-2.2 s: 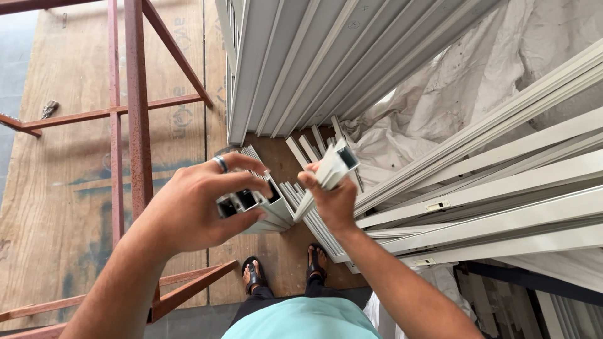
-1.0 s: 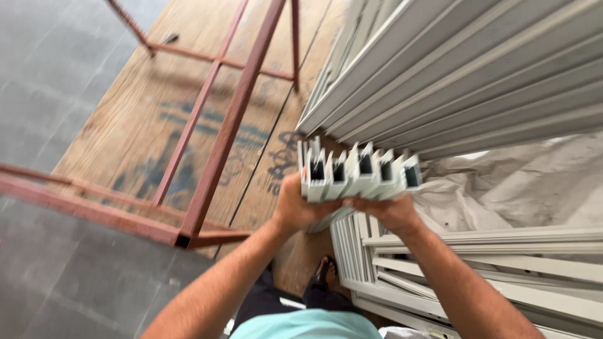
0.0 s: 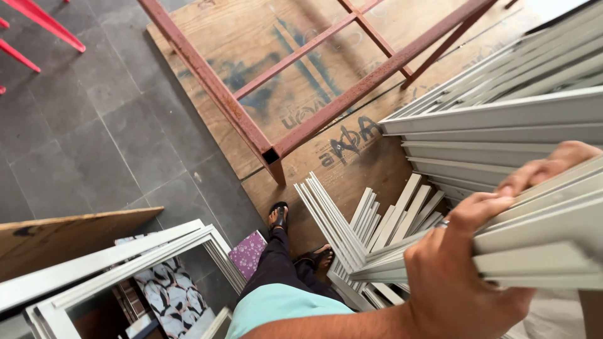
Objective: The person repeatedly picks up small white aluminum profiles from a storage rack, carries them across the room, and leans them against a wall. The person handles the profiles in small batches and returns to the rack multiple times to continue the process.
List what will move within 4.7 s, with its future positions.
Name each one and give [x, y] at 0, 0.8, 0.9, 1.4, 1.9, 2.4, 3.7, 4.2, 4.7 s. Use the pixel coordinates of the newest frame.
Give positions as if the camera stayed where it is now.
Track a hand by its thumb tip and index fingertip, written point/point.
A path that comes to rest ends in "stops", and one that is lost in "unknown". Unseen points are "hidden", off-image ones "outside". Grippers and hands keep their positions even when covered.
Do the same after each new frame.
bundle of white L-shaped aluminum profiles: [499, 240] [365, 156] [341, 146] [77, 27] outside outside outside outside outside
left hand: [539, 266]/[496, 212] [358, 224]/[311, 157] [331, 198]/[277, 148] [71, 69]/[16, 35] outside outside outside outside outside
right hand: [497, 207]/[511, 166] [347, 115]/[344, 82] [316, 103]/[313, 71] [138, 35]/[133, 11] outside outside outside outside outside

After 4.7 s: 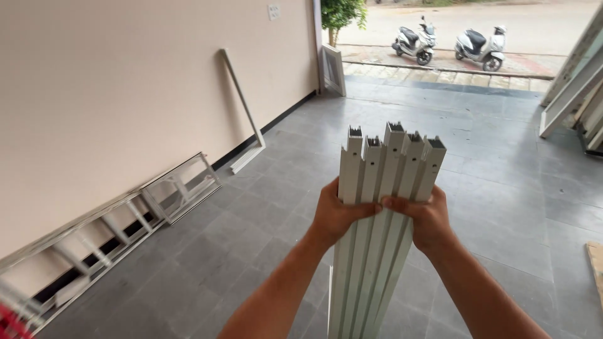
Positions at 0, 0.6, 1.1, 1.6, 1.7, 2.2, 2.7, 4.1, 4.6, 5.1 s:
bundle of white L-shaped aluminum profiles: [375, 235] [319, 117] [309, 91] [302, 76] [301, 76] [293, 78] [271, 90] [259, 91] hidden hidden
left hand: [376, 208]/[370, 184] [318, 98]/[317, 92] [310, 79]/[311, 73] [300, 68]/[300, 65] [298, 69]/[298, 66] [291, 80]/[291, 76] [269, 93]/[268, 90] [291, 94]/[295, 103] [320, 74]/[331, 85] [312, 121]/[316, 138]
right hand: [387, 200]/[391, 187] [322, 95]/[328, 88] [313, 74]/[318, 70] [302, 64]/[306, 61] [300, 64]/[304, 61] [292, 71]/[296, 69] [269, 86]/[274, 83] [300, 81]/[309, 86] [323, 95]/[332, 102] [269, 112]/[294, 118]

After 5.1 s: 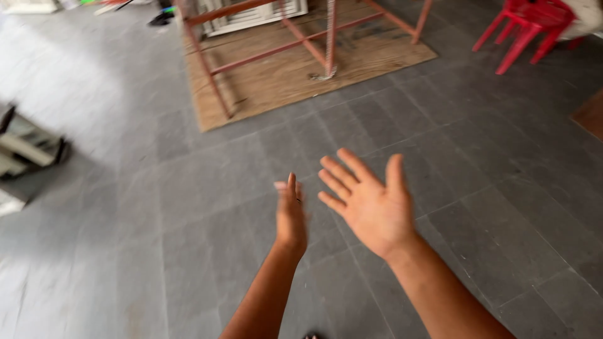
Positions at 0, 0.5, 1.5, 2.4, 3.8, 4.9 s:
left hand: [285, 185]/[302, 171] [375, 76]/[421, 83] outside outside outside outside
right hand: [401, 154]/[338, 151] [456, 105]/[437, 108] outside outside outside outside

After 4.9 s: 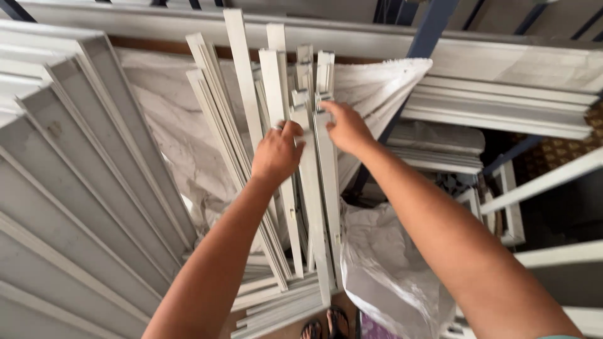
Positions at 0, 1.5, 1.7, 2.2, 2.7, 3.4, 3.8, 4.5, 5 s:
bundle of white L-shaped aluminum profiles: [318, 193] [332, 198] [333, 209] [338, 210] [345, 210] [349, 225] [347, 222] [335, 211] [345, 223]
left hand: [305, 147]/[301, 134] [329, 161]/[308, 130] [338, 176]/[319, 148] [344, 185]/[322, 157] [354, 184]/[324, 157] [353, 214]/[328, 185] [350, 204]/[327, 180] [338, 192]/[311, 167] [365, 224]/[327, 184]
right hand: [329, 126]/[323, 106] [325, 121]/[311, 118] [329, 122]/[317, 110] [332, 156]/[329, 145] [341, 160]/[327, 156] [330, 118]/[326, 97] [341, 123]/[336, 101] [316, 151]/[309, 141] [325, 148]/[316, 162]

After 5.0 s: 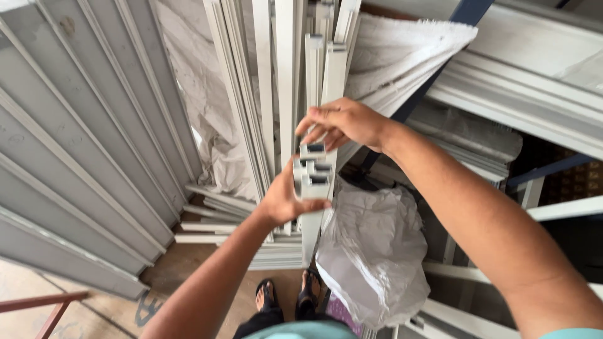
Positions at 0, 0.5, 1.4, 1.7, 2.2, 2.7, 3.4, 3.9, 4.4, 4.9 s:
bundle of white L-shaped aluminum profiles: [314, 198] [326, 203] [324, 173] [321, 172] [308, 187] [270, 210] [317, 245] [329, 244] [273, 250] [77, 278]
left hand: [330, 206]/[310, 152] [345, 226]/[315, 163] [341, 191]/[319, 145] [334, 190]/[313, 140] [317, 207]/[290, 143] [282, 227]/[247, 157] [321, 271]/[294, 193] [323, 269]/[307, 197] [276, 271]/[253, 198] [100, 290]/[27, 231]
right hand: [314, 113]/[303, 126] [340, 77]/[341, 51] [347, 115]/[324, 102] [326, 191]/[332, 124] [302, 205]/[309, 131] [252, 230]/[272, 149] [304, 262]/[309, 217] [316, 279]/[316, 233] [253, 278]/[260, 223] [44, 316]/[17, 221]

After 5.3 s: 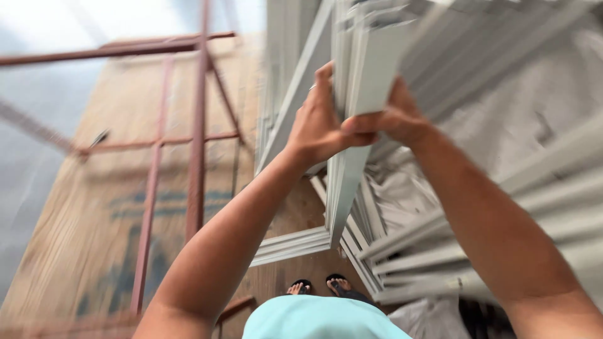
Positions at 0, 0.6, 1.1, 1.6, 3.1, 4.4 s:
bundle of white L-shaped aluminum profiles: [356, 132] [203, 155] outside outside hidden outside
left hand: [372, 140]/[332, 64] [230, 140]/[103, 88] outside outside unknown
right hand: [351, 126]/[346, 84] [179, 159]/[117, 104] outside outside unknown

